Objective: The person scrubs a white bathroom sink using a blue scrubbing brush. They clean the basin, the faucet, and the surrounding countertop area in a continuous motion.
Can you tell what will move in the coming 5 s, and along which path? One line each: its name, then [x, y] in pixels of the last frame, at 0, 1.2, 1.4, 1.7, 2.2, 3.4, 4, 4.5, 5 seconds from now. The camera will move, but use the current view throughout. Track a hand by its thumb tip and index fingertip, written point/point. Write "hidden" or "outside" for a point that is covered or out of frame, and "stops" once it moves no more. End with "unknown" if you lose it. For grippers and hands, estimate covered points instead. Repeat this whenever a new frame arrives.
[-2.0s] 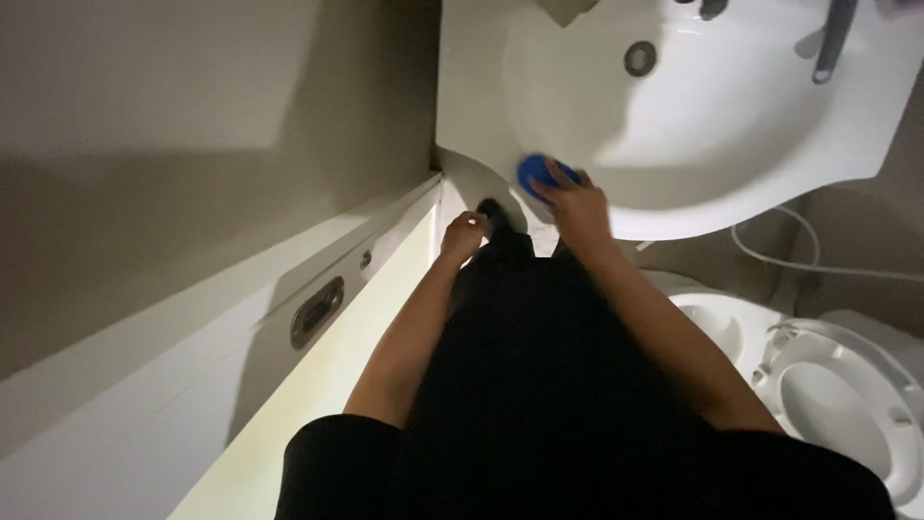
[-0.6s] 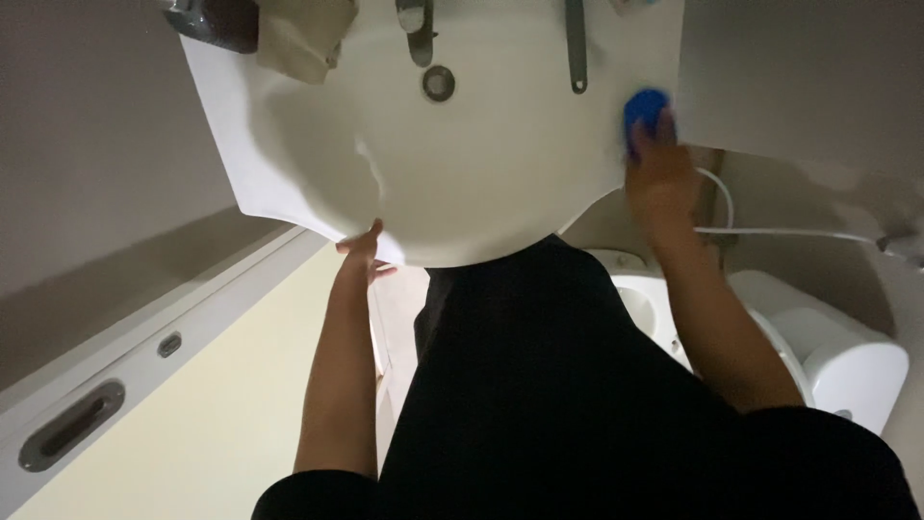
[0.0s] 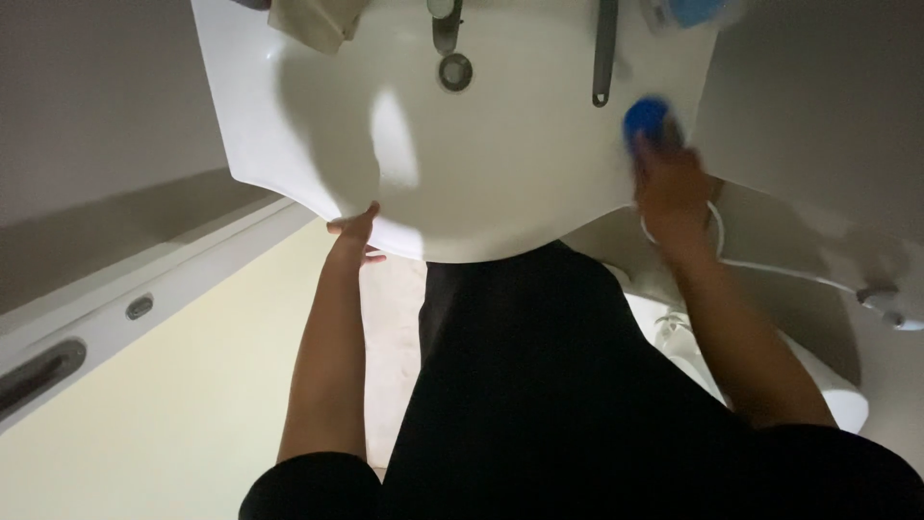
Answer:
blue scrubbing brush: [651, 129] [679, 130] [657, 153] [678, 112] [672, 90] [540, 217] [432, 212] [409, 152] [403, 125]
left hand: [373, 204]/[336, 225] [385, 210]/[342, 231] [385, 208]/[346, 230] [382, 205]/[344, 225] [371, 207]/[336, 231] [395, 217]/[349, 240] [348, 206]/[360, 234] [274, 230]/[297, 225] [303, 238]/[322, 239]
right hand: [641, 160]/[641, 136] [654, 157]/[673, 121] [639, 181]/[656, 147] [659, 142]/[676, 107] [661, 131]/[664, 93] [541, 227]/[527, 224] [440, 224]/[440, 215] [419, 172]/[417, 158] [405, 146]/[400, 128]

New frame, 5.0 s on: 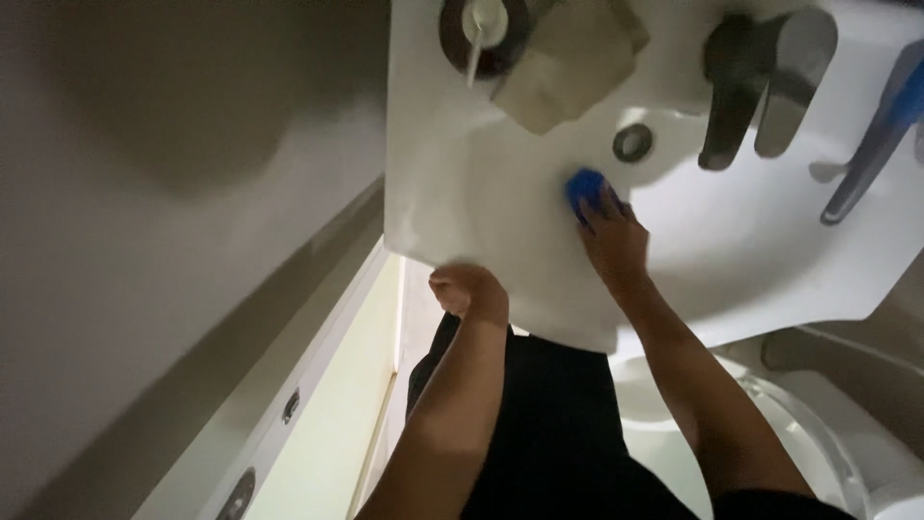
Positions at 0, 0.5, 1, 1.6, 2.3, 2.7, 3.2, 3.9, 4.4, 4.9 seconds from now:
blue scrubbing brush: [591, 198] [554, 165] [511, 199] [518, 192] [436, 179] [402, 124] [407, 81] [405, 44] [412, 33] [422, 31]
left hand: [440, 278]/[460, 284] [424, 281]/[444, 281] [421, 285]/[441, 280] [423, 284]/[444, 281] [425, 279]/[441, 275] [427, 283]/[455, 282] [436, 281]/[460, 277] [435, 283]/[460, 278] [433, 281]/[460, 276] [431, 276]/[454, 268]
right hand: [587, 219]/[587, 200] [549, 200]/[552, 180] [496, 215]/[511, 183] [503, 192]/[525, 179] [424, 182]/[431, 152] [402, 168]/[395, 124] [399, 120]/[404, 83] [397, 91]/[403, 45] [400, 96]/[406, 53] [405, 99]/[416, 40]

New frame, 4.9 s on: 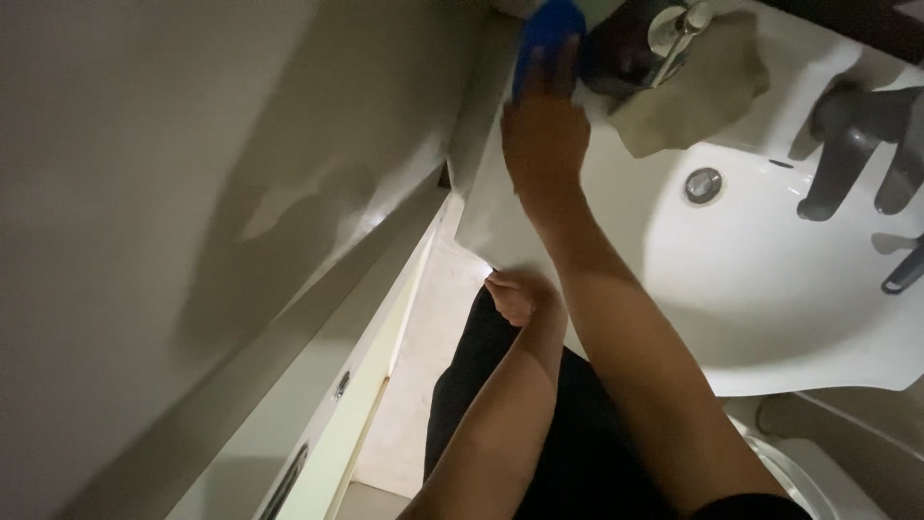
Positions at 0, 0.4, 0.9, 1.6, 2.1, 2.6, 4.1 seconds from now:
blue scrubbing brush: [549, 48] [532, 109] [541, 99] [539, 211] [653, 362] [757, 379] [877, 335]
left hand: [489, 281]/[511, 278] [486, 275]/[504, 273] [487, 277]/[492, 277] [488, 273]/[502, 269] [493, 278]/[497, 283] [515, 270]/[492, 275] [578, 300]/[535, 309]
right hand: [513, 108]/[543, 55] [507, 158]/[528, 111] [516, 153]/[518, 105] [538, 244]/[528, 219] [658, 387]/[655, 370] [730, 393]/[749, 378] [843, 355]/[866, 334]

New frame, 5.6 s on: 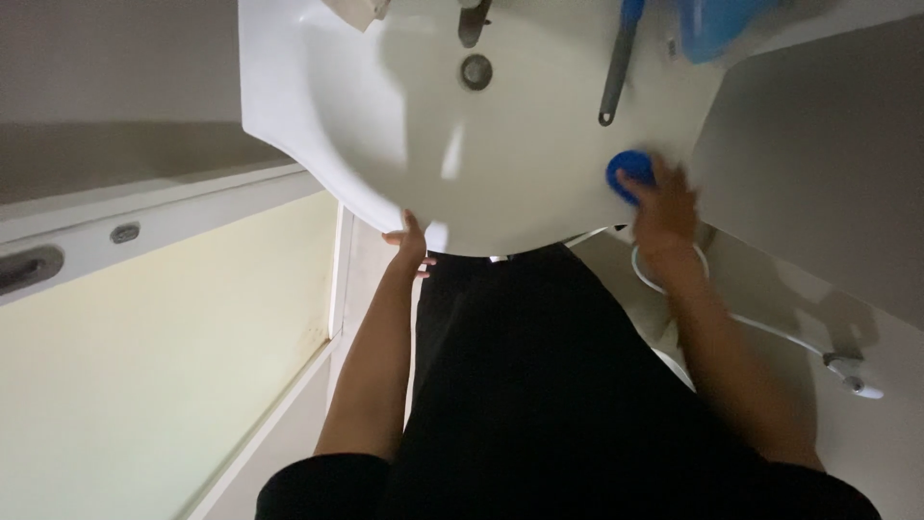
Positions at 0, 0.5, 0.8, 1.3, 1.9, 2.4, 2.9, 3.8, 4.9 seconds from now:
blue scrubbing brush: [635, 178] [566, 219] [599, 214] [502, 239] [493, 251] [495, 216] [421, 163] [482, 80] [472, 84]
left hand: [405, 211]/[386, 235] [430, 224]/[413, 227] [420, 226]/[410, 228] [319, 171]/[341, 176] [292, 179]/[323, 184] [291, 187]/[313, 183] [296, 179]/[321, 178] [291, 171]/[316, 171] [295, 181]/[321, 182]
right hand: [644, 208]/[620, 174] [567, 231]/[541, 229] [595, 235]/[572, 202] [508, 263]/[484, 249] [495, 271]/[484, 243] [501, 238]/[483, 223] [429, 183]/[411, 166] [470, 114]/[477, 93] [468, 115]/[467, 96]

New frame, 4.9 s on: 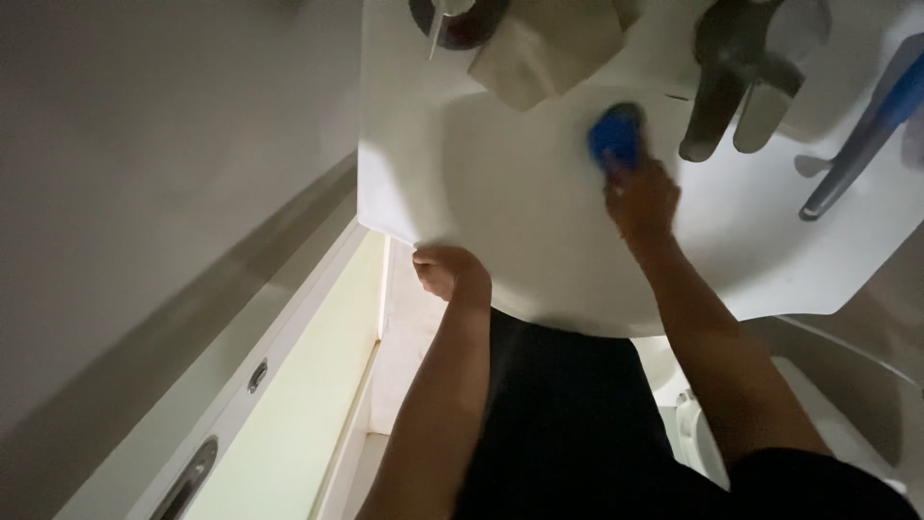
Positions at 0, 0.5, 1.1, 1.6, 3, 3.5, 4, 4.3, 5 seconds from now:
blue scrubbing brush: [616, 142] [616, 136] [640, 116] [598, 159] [650, 192] [710, 160] [682, 145] [543, 224] [526, 218]
right hand: [608, 177]/[608, 154] [607, 169]/[608, 156] [636, 150]/[616, 133] [582, 182]/[577, 172] [646, 212]/[645, 194] [687, 186]/[702, 170] [687, 169]/[689, 171] [567, 236]/[558, 235] [524, 247]/[521, 224]

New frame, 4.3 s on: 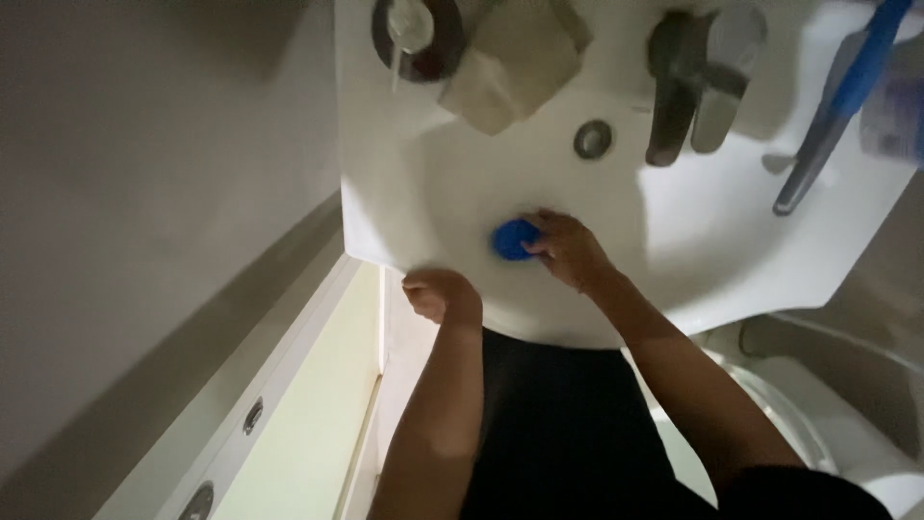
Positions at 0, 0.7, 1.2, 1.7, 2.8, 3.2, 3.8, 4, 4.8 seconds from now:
blue scrubbing brush: [520, 238] [505, 234] [485, 207] [520, 245] [472, 196] [496, 210] [552, 209] [535, 146] [641, 139]
right hand: [543, 248]/[534, 247] [505, 261]/[501, 239] [487, 236]/[483, 215] [532, 260]/[522, 243] [464, 226]/[470, 201] [497, 227]/[496, 197] [549, 230]/[544, 219] [539, 169]/[539, 166] [607, 187]/[625, 155]

